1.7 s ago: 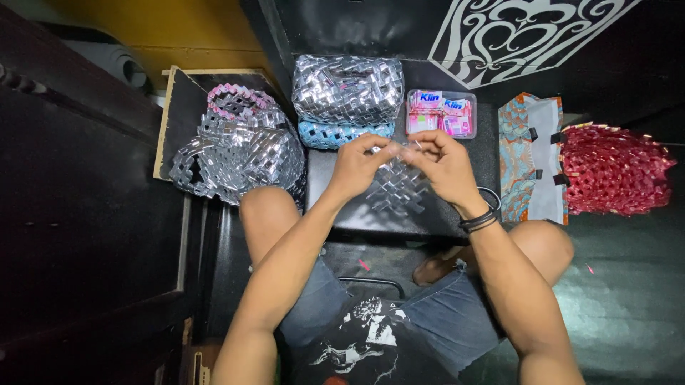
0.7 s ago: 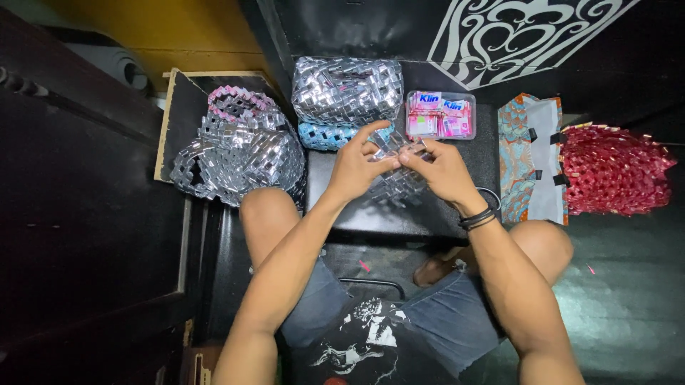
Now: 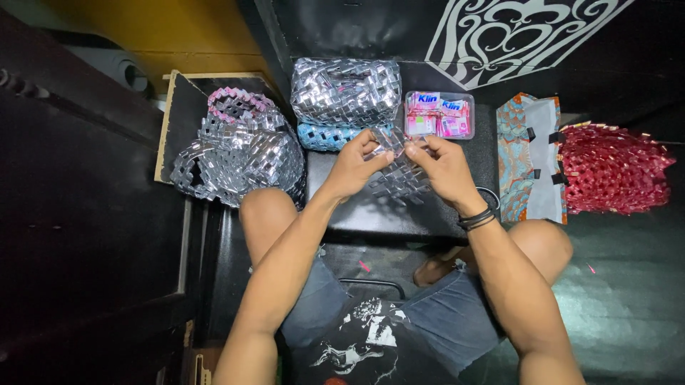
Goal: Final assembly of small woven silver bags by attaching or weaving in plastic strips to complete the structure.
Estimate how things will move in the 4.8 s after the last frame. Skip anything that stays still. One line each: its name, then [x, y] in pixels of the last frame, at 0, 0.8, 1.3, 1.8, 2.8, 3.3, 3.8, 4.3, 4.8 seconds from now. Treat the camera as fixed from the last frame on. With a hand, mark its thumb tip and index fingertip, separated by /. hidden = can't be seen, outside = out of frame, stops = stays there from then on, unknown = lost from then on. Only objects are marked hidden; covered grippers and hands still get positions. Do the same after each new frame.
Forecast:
small woven silver plastic panel: [397, 171] [401, 170] [398, 171] [389, 183] [392, 180] [395, 170] [390, 184] [396, 177] [391, 177]
left hand: [393, 157]/[389, 144] [393, 152]/[387, 145] [398, 153]/[388, 151] [389, 141]/[385, 140] [382, 138]/[379, 143] [389, 145]/[373, 123] [390, 141]/[386, 150] [390, 159]/[388, 150] [390, 161]/[388, 159]
right hand: [406, 151]/[409, 155] [425, 133]/[422, 146] [402, 157]/[410, 156] [391, 166]/[399, 167] [398, 174]/[399, 163] [403, 161]/[407, 153] [395, 158]/[399, 155] [404, 149]/[405, 155] [403, 161]/[410, 137]

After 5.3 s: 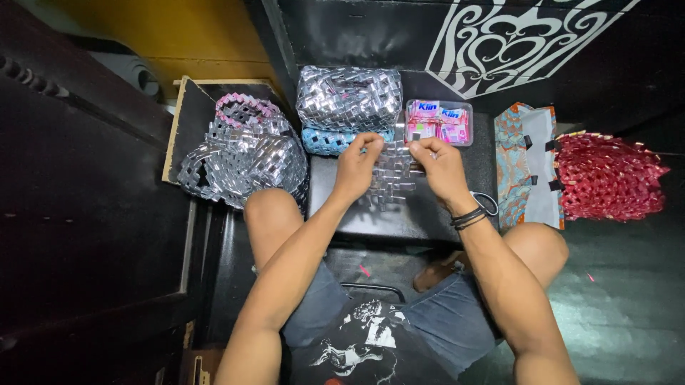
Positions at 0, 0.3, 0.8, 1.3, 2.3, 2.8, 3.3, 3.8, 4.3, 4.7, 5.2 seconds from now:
small woven silver plastic panel: [391, 171] [392, 184] [390, 182] [392, 177] [391, 165] [391, 146] [389, 141] [390, 139] [403, 135] [389, 127] [391, 138]
left hand: [379, 143]/[382, 140] [401, 176]/[395, 164] [401, 163]/[390, 155] [398, 156]/[391, 151] [387, 143]/[376, 145] [395, 154]/[377, 145] [392, 152]/[381, 148] [386, 141]/[372, 147] [392, 157]/[386, 160] [394, 156]/[392, 152] [390, 150]/[395, 162]
right hand: [408, 149]/[408, 151] [411, 157]/[411, 161] [416, 158]/[415, 158] [423, 149]/[425, 158] [414, 151]/[414, 163] [409, 146]/[411, 157] [417, 146]/[414, 154] [409, 153]/[410, 164] [437, 138]/[433, 144] [455, 126]/[435, 131] [401, 160]/[399, 168]

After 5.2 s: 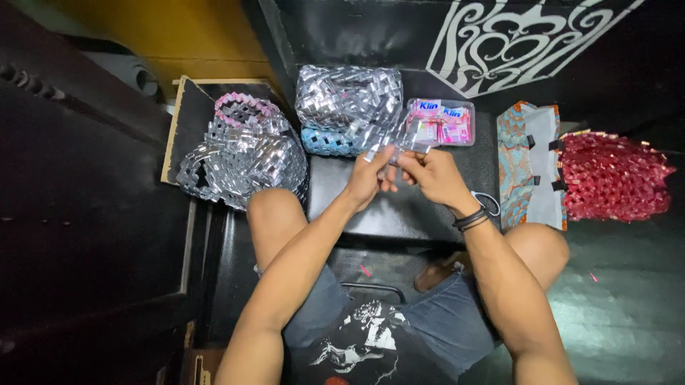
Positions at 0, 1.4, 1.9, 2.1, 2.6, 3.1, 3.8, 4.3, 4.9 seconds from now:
small woven silver plastic panel: [392, 137] [377, 125] [378, 125] [378, 126] [378, 127] [399, 137] [398, 156] [396, 183] [385, 154]
left hand: [391, 149]/[395, 161] [383, 134]/[386, 155] [384, 138]/[388, 144] [383, 138]/[386, 143] [382, 141]/[386, 146] [398, 151]/[390, 143] [388, 152]/[386, 157] [388, 164]/[386, 154] [364, 143]/[356, 132]
right hand: [402, 159]/[399, 167] [403, 160]/[409, 175] [407, 152]/[407, 157] [407, 153]/[408, 162] [410, 159]/[410, 157] [416, 158]/[421, 150] [409, 165]/[416, 159] [405, 183]/[406, 176] [418, 163]/[420, 148]

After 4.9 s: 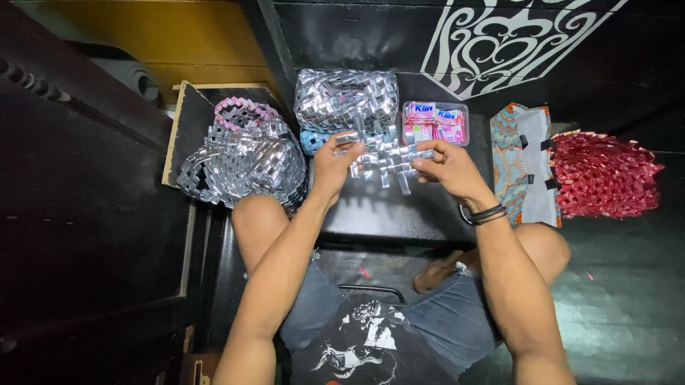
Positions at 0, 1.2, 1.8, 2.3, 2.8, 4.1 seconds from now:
small woven silver plastic panel: [382, 156] [389, 182] [311, 149] [292, 137] [304, 138] [376, 162]
left hand: [361, 145]/[354, 134] [389, 164]/[378, 155] [300, 131]/[298, 139] [271, 121]/[274, 131] [287, 117]/[290, 129] [377, 141]/[371, 148]
right hand: [416, 164]/[417, 149] [400, 169]/[400, 162] [361, 114]/[361, 110] [341, 98]/[345, 104] [339, 90]/[336, 92] [420, 123]/[420, 118]

